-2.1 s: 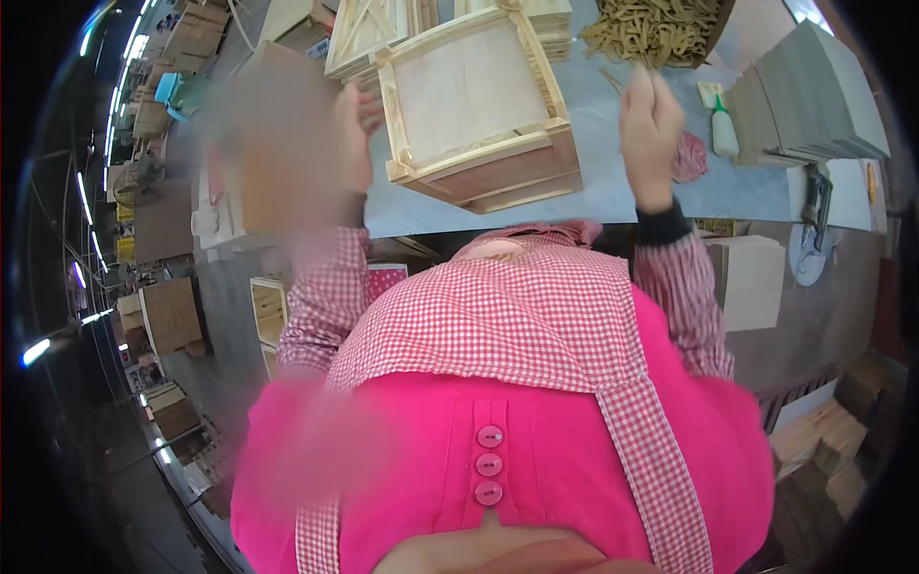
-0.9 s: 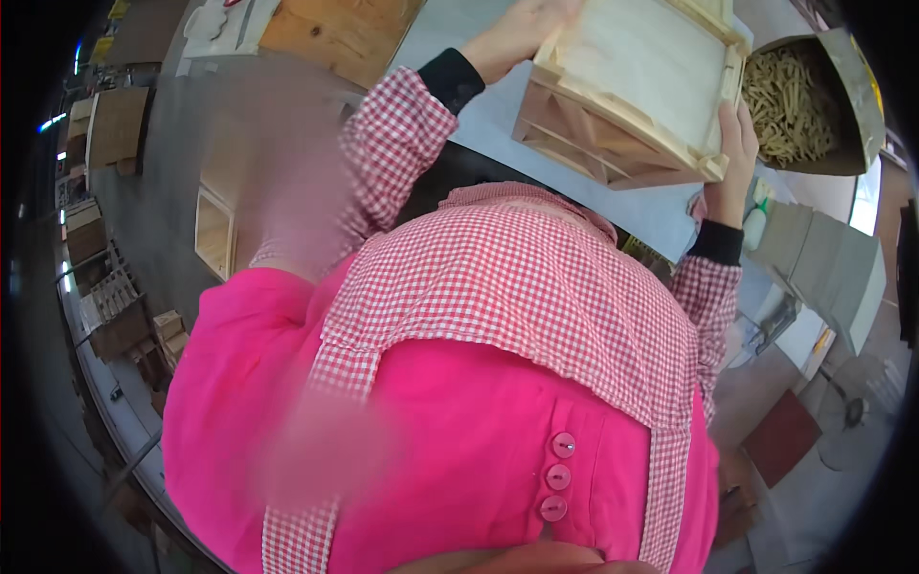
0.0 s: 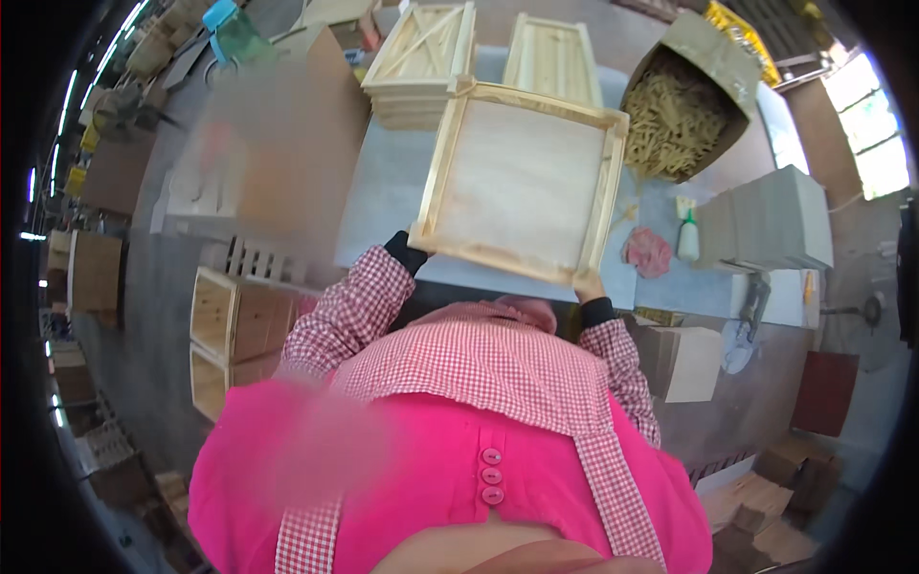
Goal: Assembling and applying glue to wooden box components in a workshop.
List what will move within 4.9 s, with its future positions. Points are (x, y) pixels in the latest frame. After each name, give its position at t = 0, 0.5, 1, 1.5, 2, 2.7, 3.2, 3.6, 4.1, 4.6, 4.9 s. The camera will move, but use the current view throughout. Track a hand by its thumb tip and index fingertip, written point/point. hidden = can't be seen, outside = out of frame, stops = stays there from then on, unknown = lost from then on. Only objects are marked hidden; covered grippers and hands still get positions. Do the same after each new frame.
tapered wooden box: (520, 184) (528, 182) (498, 187) (484, 216) (447, 228) (457, 253) (461, 256) (464, 258) (479, 242) (475, 215) (480, 226)
tan rubber band: hidden hidden hidden hidden (427, 209) (428, 230) (422, 261) hidden hidden hidden hidden
left hand: (436, 213)/(460, 198) (406, 87)/(462, 95) (401, 171)/(437, 168) (427, 140)/(437, 147) (422, 114)/(421, 123) (416, 177)/(421, 186) (391, 222)/(413, 216) (394, 201)/(408, 184) (457, 156)/(460, 135) (426, 151)/(426, 125) (433, 168)/(424, 149)
right hand: (574, 230)/(563, 227) (649, 213)/(615, 175) (610, 245)/(602, 217) (462, 147)/(467, 117) (422, 154)/(432, 116) (432, 161)/(441, 126) unknown

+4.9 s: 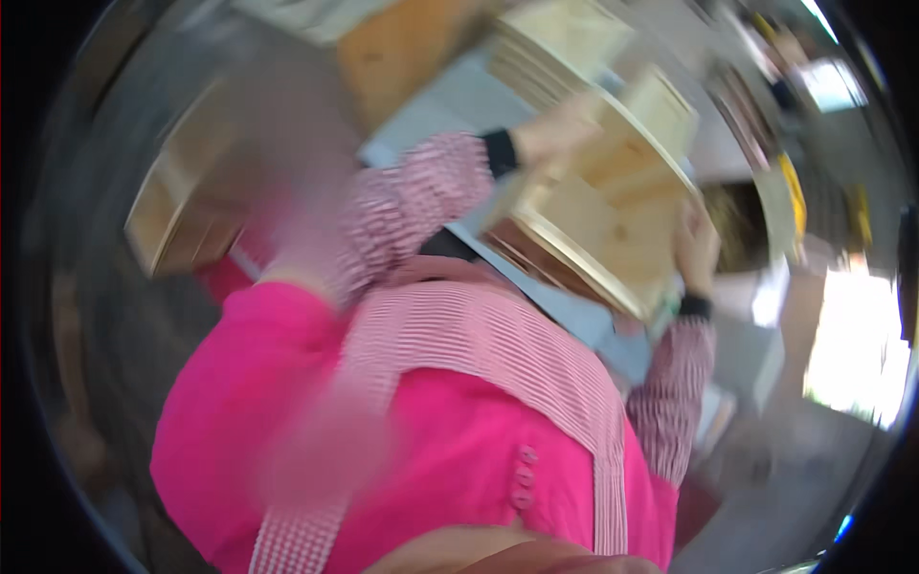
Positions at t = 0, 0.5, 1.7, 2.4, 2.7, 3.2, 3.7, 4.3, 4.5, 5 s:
tapered wooden box: (600, 212) (596, 267) (304, 278) stops
grooved wooden panel with straight trim: (661, 109) (661, 109) (661, 109) (661, 109) (689, 140) (663, 244) (625, 300) (552, 324) (542, 287) (534, 262)
grooved wooden panel with straight trim: hidden hidden hidden hidden hidden hidden (628, 282) (568, 304) (547, 292) (551, 289)
left hand: (605, 140)/(601, 117) (513, 250)/(509, 251) (303, 400)/(294, 391) (705, 182)/(718, 183) (686, 183)/(695, 184) (630, 256)/(641, 253) (607, 279)/(612, 252) (520, 296)/(524, 286) (506, 287)/(511, 279) (485, 277)/(489, 269)
right hand: (687, 209)/(692, 195) (692, 250)/(678, 231) (531, 351)/(533, 355) (545, 302)/(542, 305) (562, 307)/(559, 310) (568, 330)/(568, 329) (580, 336)/(579, 332) (607, 270)/(617, 262) (594, 235)/(600, 234) (610, 252)/(621, 248)

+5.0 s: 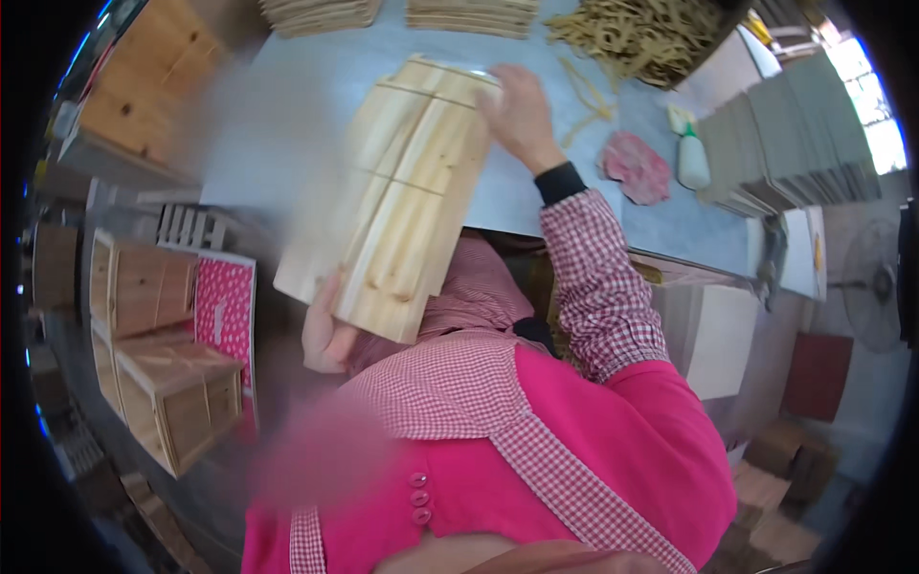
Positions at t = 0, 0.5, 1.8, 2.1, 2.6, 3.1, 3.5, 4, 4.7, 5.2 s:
white glue bottle with green nozzle: (692, 159) (672, 145) (492, 54) (532, 61) (498, 63) (515, 73) (518, 95) (478, 118) (571, 105) (559, 102)
grooved wooden panel with straight trim: (391, 201) (384, 176) (403, 204) (401, 204) (400, 199) (390, 198) (391, 194) (392, 201) (390, 178) (386, 176)
grooved wooden panel with straight trim: (448, 215) (453, 167) (447, 186) stops
left hand: (334, 273)/(349, 259) (335, 252)/(352, 236) (349, 274)/(357, 260) (349, 275)/(354, 259) (349, 261)/(357, 246) (337, 258)/(345, 243) (353, 252)/(362, 237) (361, 251)/(371, 237) (334, 238)/(344, 224) (331, 236)/(341, 222)
right hand: (491, 97)/(503, 79) (671, 145)/(697, 157) (466, 50)/(488, 28) (508, 57)/(525, 31) (468, 60)/(493, 42) (479, 72)/(498, 49) (475, 103)/(497, 83) (428, 136)/(443, 105) (575, 94)/(578, 101) (556, 90)/(566, 95)

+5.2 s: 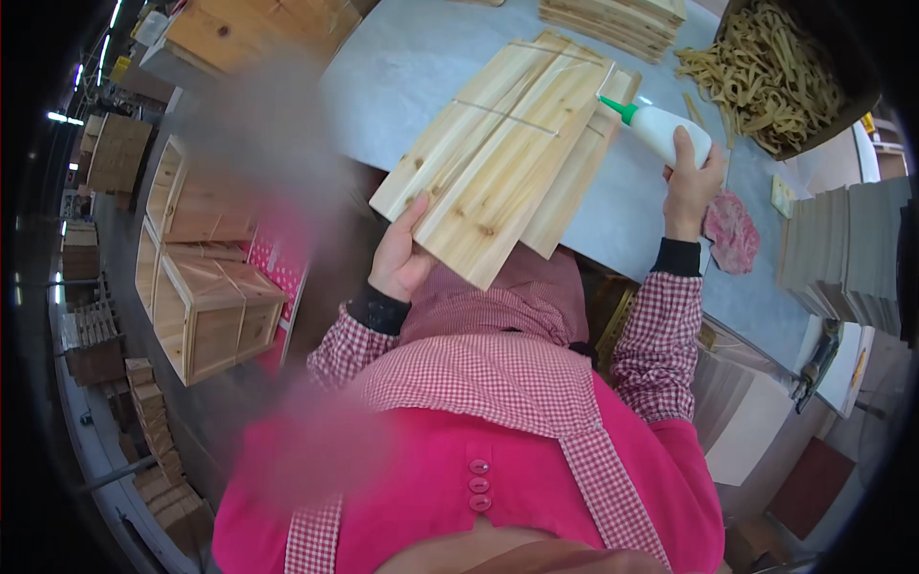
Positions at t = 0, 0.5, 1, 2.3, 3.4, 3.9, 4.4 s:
white glue bottle with green nozzle: (668, 133) (604, 249) (589, 280) (656, 106) (667, 106) (570, 89) (646, 154)
grooved wooden panel with straight trim: (491, 155) (478, 175) (487, 162) (494, 143) outside stops
grooved wooden panel with straight trim: (574, 172) (574, 172) (574, 172) (574, 172) (574, 172) (574, 172) (518, 148)
left hand: (423, 197)/(435, 185) (427, 189)/(442, 178) (438, 174)/(449, 165) (422, 185)/(436, 171) (458, 62)/(476, 71) (448, 222)/(472, 223) (492, 198)/(508, 211)
right hand: (679, 129)/(686, 136) (618, 243)/(632, 229) (599, 280)/(622, 257) (672, 103)/(681, 111) (692, 109)/(688, 111) (571, 83)/(595, 73) (647, 153)/(670, 137)

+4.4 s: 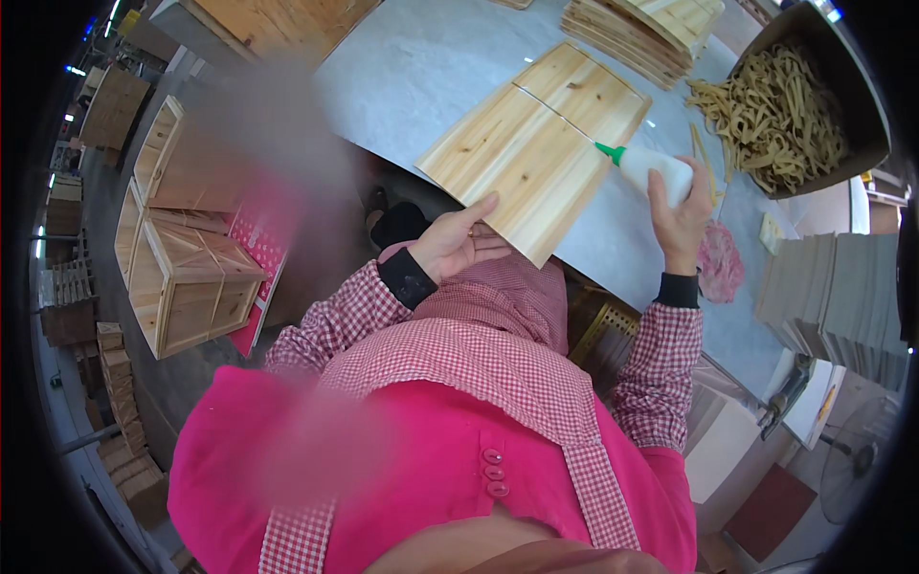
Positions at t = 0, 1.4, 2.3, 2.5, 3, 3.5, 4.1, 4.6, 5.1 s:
white glue bottle with green nozzle: (653, 172) (676, 179) (620, 274) (642, 234) (702, 139) (692, 140) (704, 169) (710, 171) (729, 163)
grooved wooden panel with straight trim: (534, 151) hidden (544, 129) (531, 147) (545, 129) (517, 136) (365, 89) (371, 84) (371, 84)
right hand: (654, 172)/(679, 159) (690, 176)/(693, 181) (624, 275)/(656, 255) (647, 235)/(679, 224) (703, 139)/(729, 144) (712, 148)/(708, 150) (738, 194)/(714, 177) (744, 189)/(719, 172) (759, 184)/(734, 165)

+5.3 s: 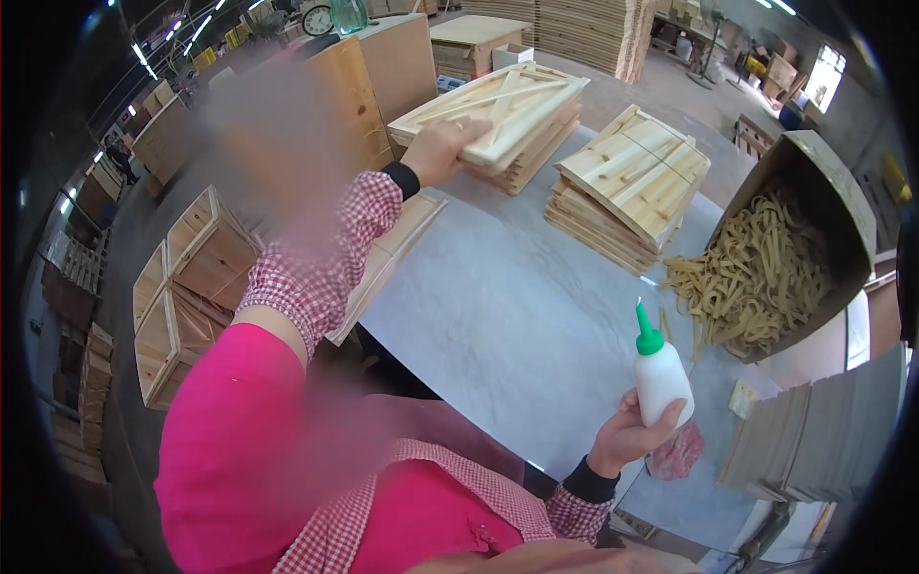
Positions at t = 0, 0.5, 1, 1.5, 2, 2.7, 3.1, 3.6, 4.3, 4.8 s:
white glue bottle with green nozzle: (662, 380) (644, 431) (610, 312) (581, 314) (567, 290) (600, 354) (513, 336) (573, 397) (650, 364) (656, 334)
grooved wooden panel with X brace: (491, 106) (406, 358) (447, 401) (416, 404) (429, 397) (434, 387) (433, 395) (440, 388) (471, 384) (475, 376)
grooved wooden panel with X brace: (505, 143) (425, 445) (451, 449) (447, 456) stops
left hand: (472, 155)/(487, 121) (366, 343)/(382, 320) (404, 406)/(418, 402) (396, 424)/(409, 412) (411, 423)/(424, 414) (427, 411)/(442, 404) (436, 413)/(452, 405) (434, 406)/(451, 401) (423, 399)/(445, 394) (421, 397)/(442, 391)
right hand: (689, 404)/(670, 377) (670, 462)/(653, 433) (630, 313)/(630, 306) (592, 312)/(600, 305) (567, 288)/(596, 277) (598, 352)/(623, 345) (511, 332)/(542, 317) (572, 397)/(599, 385) (667, 371)/(665, 370) (670, 331)/(674, 337)

